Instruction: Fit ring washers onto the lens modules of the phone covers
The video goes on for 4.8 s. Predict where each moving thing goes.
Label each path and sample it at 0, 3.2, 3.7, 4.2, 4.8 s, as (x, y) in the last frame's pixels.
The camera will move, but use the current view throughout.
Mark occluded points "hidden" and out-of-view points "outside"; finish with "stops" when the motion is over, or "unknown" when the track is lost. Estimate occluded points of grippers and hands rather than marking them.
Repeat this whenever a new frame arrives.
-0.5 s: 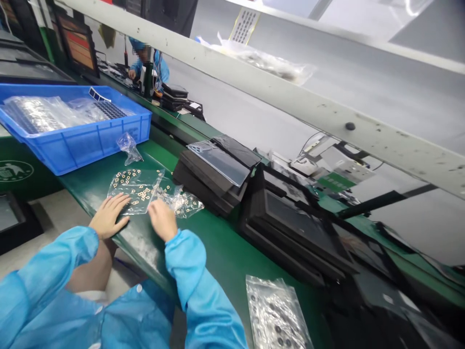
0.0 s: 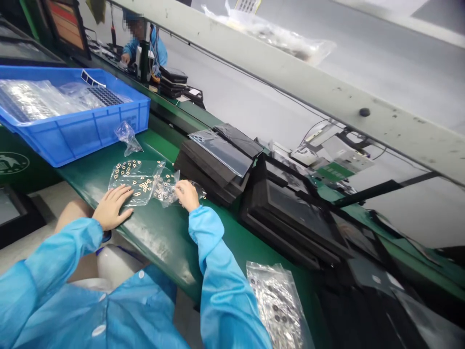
black foam tray holding two phone covers: hidden hidden (32, 198) (183, 256) (195, 254)

